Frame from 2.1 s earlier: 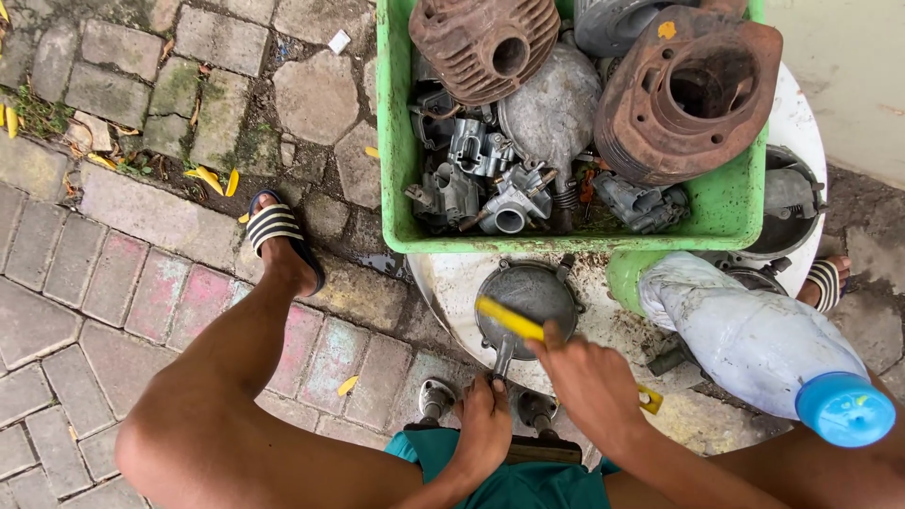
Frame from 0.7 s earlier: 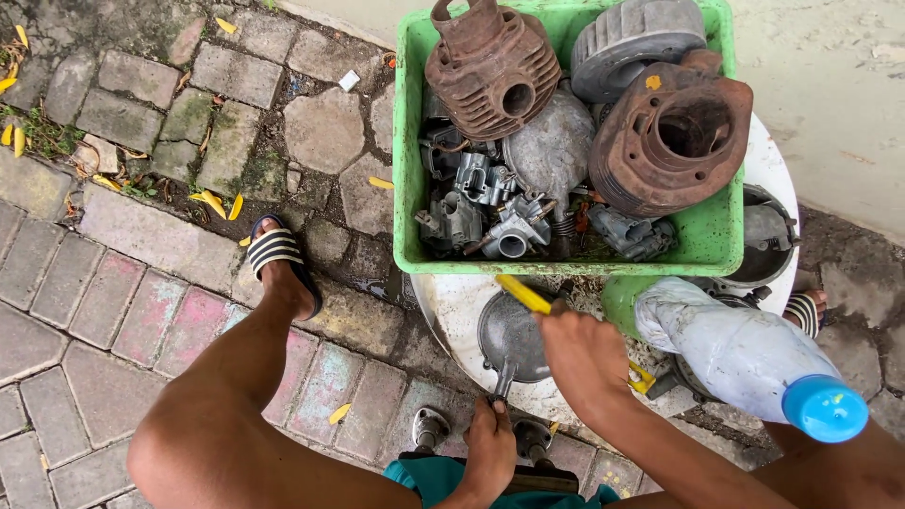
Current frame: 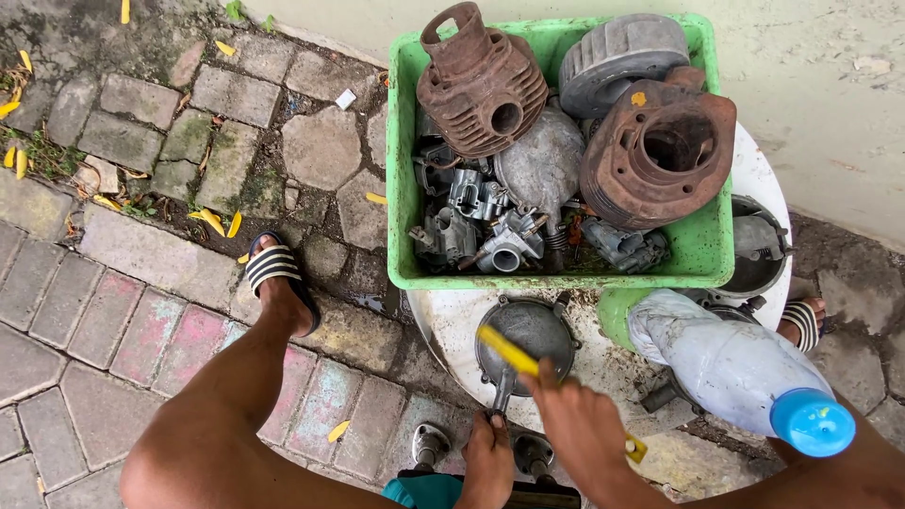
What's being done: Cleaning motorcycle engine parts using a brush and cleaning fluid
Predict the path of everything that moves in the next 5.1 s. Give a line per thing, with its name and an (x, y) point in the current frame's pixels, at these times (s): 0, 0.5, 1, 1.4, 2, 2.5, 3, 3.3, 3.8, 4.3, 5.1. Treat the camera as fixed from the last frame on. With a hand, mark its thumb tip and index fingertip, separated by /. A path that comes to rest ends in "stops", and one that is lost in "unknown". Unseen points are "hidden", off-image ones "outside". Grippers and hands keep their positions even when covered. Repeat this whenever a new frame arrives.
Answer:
yellow wire brush: (554, 390) (585, 370) (574, 405) (581, 390) (587, 385) (590, 391) (576, 383) (566, 379) (550, 382) (545, 377) (566, 401)
left hand: (497, 414)/(500, 422) (495, 416)/(498, 424) (493, 415)/(475, 408) (492, 414)/(498, 421) (488, 411)/(498, 422) (485, 411)/(492, 408) (485, 416)/(494, 441) (491, 419)/(498, 440) (496, 420)/(500, 442) (497, 417)/(503, 436) (499, 419)/(506, 436)
right hand: (530, 386)/(553, 361) (560, 374)/(582, 361) (549, 399)/(561, 386) (562, 389)/(575, 384) (579, 389)/(584, 369) (575, 393)/(587, 383) (552, 383)/(567, 361) (559, 384)/(528, 346) (562, 396)/(520, 347) (562, 386)/(514, 343) (577, 405)/(533, 366)

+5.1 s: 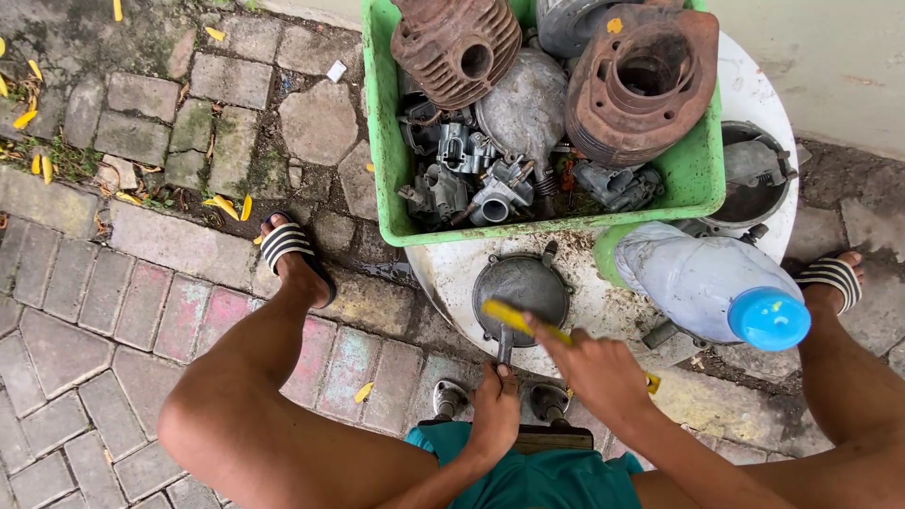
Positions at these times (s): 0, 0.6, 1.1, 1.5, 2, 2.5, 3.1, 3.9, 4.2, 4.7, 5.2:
yellow wire brush: (563, 341) (575, 308) (604, 324) (594, 317) (597, 324) (581, 303) (588, 312) (553, 335) (550, 358) (554, 373) (550, 371)
right hand: (574, 343)/(529, 310) (562, 316)/(555, 286) (598, 336)/(587, 295) (597, 328)/(586, 291) (603, 340)/(591, 309) (579, 315)/(565, 280) (595, 327)/(579, 293) (556, 364)/(543, 316) (547, 384)/(535, 337) (546, 397)/(534, 349) (541, 393)/(534, 351)

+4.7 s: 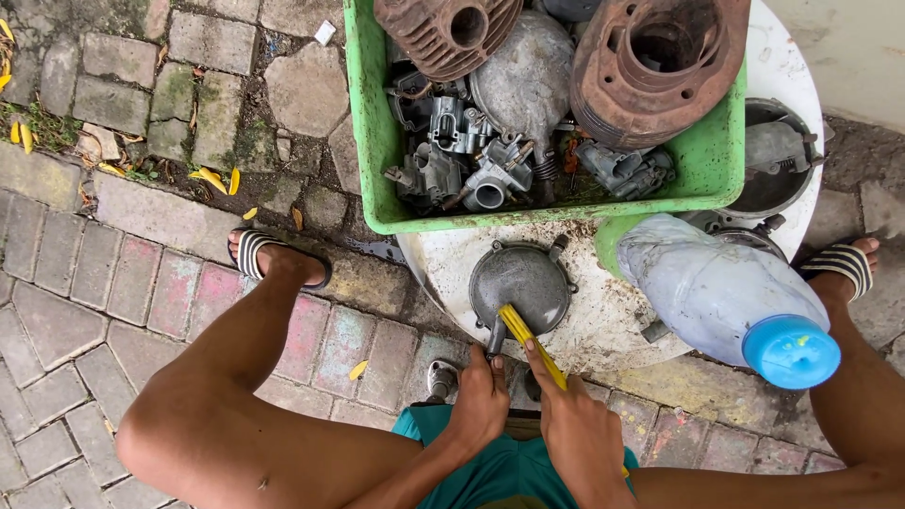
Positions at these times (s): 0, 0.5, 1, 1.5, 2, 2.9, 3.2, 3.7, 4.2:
yellow wire brush: (549, 369) (544, 366) (556, 328) (579, 319) (575, 313) (559, 293) (580, 320) (589, 328) (576, 335)
right hand: (539, 393)/(529, 343) (534, 388)/(529, 345) (548, 353)/(553, 310) (569, 330)/(577, 292) (562, 328)/(578, 291) (554, 311)/(558, 267) (577, 336)/(579, 293) (587, 342)/(582, 305) (576, 362)/(578, 315)

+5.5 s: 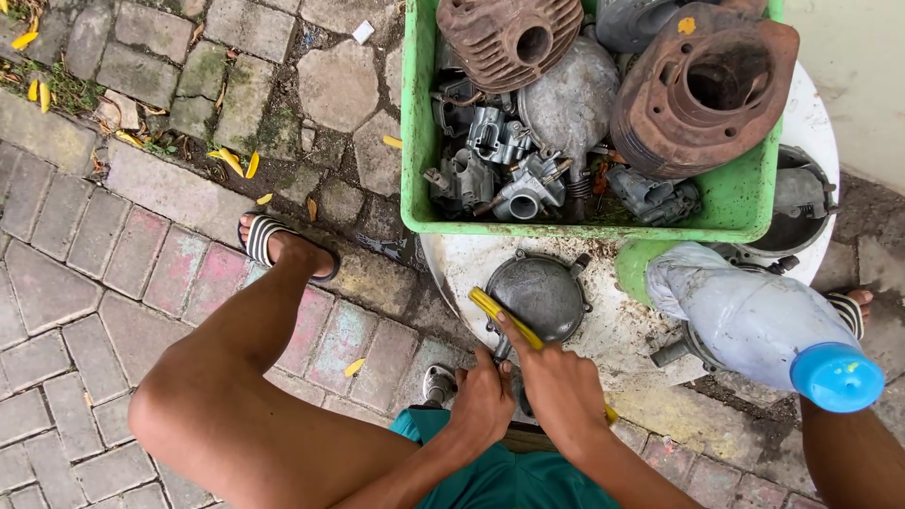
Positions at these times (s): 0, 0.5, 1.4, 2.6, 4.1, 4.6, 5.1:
yellow wire brush: (534, 345) (541, 355) (558, 353) (549, 353) (557, 379) (571, 353) (569, 341)
left hand: (503, 362)/(501, 367) (495, 381)/(495, 359) (503, 366)/(499, 365) (507, 353)/(502, 362) (543, 330)/(515, 277) (539, 348)/(533, 277) (525, 343)/(528, 277)
right hand: (539, 358)/(509, 314) (548, 366)/(506, 326) (566, 368)/(521, 327) (540, 366)/(543, 330) (545, 391)/(557, 352) (559, 370)/(572, 332) (554, 367)/(576, 328)

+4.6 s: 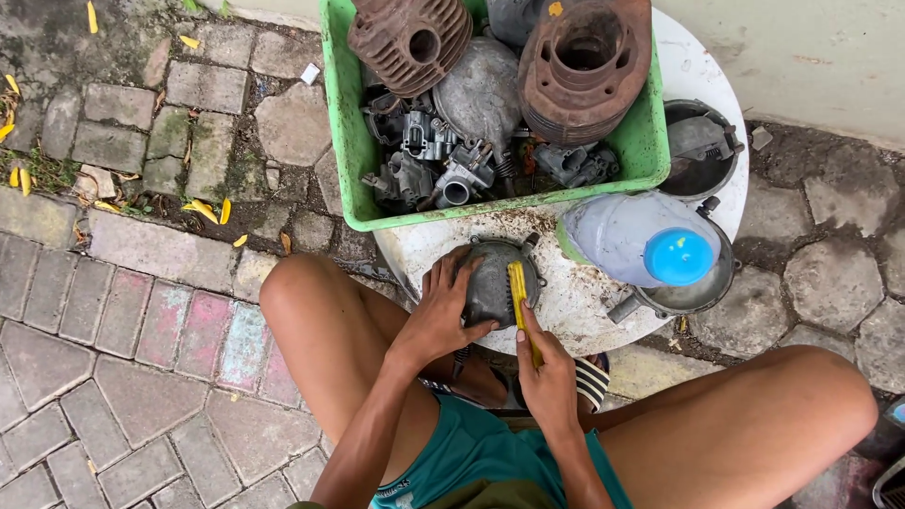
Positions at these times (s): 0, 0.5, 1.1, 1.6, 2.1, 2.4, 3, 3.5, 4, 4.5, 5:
yellow wire brush: (526, 322) (526, 314) (518, 334) (507, 346) (509, 353) (524, 324) (534, 318) (542, 287) (521, 269) (502, 274) (543, 285)
right hand: (517, 340)/(524, 303) (517, 341)/(531, 300) (507, 360)/(517, 322) (496, 373)/(504, 328) (498, 379)/(509, 336) (508, 354)/(532, 311) (520, 340)/(541, 301) (533, 303)/(541, 274) (503, 284)/(505, 272) (491, 295)/(491, 269) (535, 299)/(523, 266)

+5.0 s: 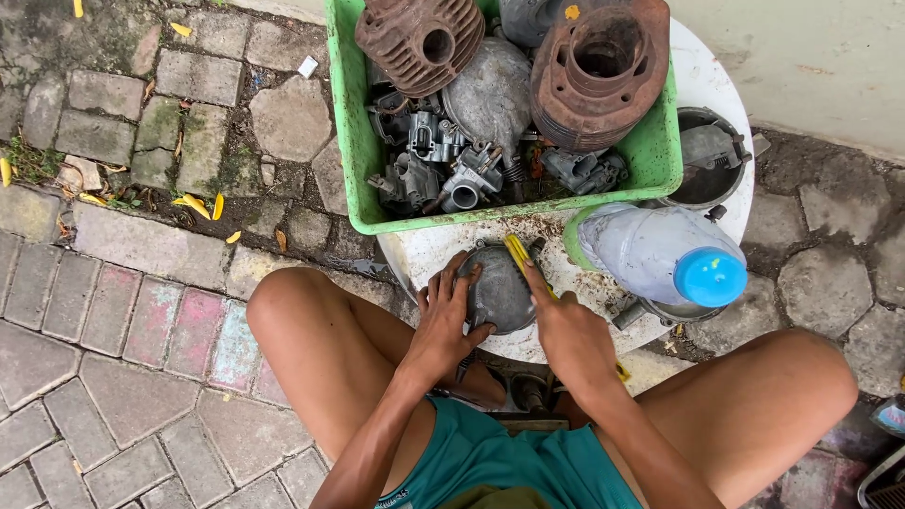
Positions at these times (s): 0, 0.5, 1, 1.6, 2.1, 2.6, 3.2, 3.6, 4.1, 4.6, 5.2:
yellow wire brush: (550, 293) (556, 306) (542, 328) (493, 301) (481, 297) (492, 314) (522, 298) (547, 309) (564, 303) (557, 298) (568, 284)
left hand: (494, 330)/(480, 269) (493, 332)/(478, 276) (493, 333)/(471, 287) (483, 335)/(456, 294) (471, 339)/(450, 304) (473, 340)/(451, 317) (494, 335)/(455, 319) (493, 332)/(443, 276) (497, 328)/(461, 272) (496, 329)/(462, 278) (498, 328)/(465, 280)
right hand: (543, 307)/(530, 273) (541, 312)/(523, 291) (533, 337)/(509, 311) (492, 326)/(481, 290) (482, 317)/(468, 278) (500, 338)/(477, 300) (522, 312)/(498, 280) (533, 309)/(513, 290) (542, 303)/(525, 283) (535, 292)/(524, 273) (544, 277)/(530, 259)

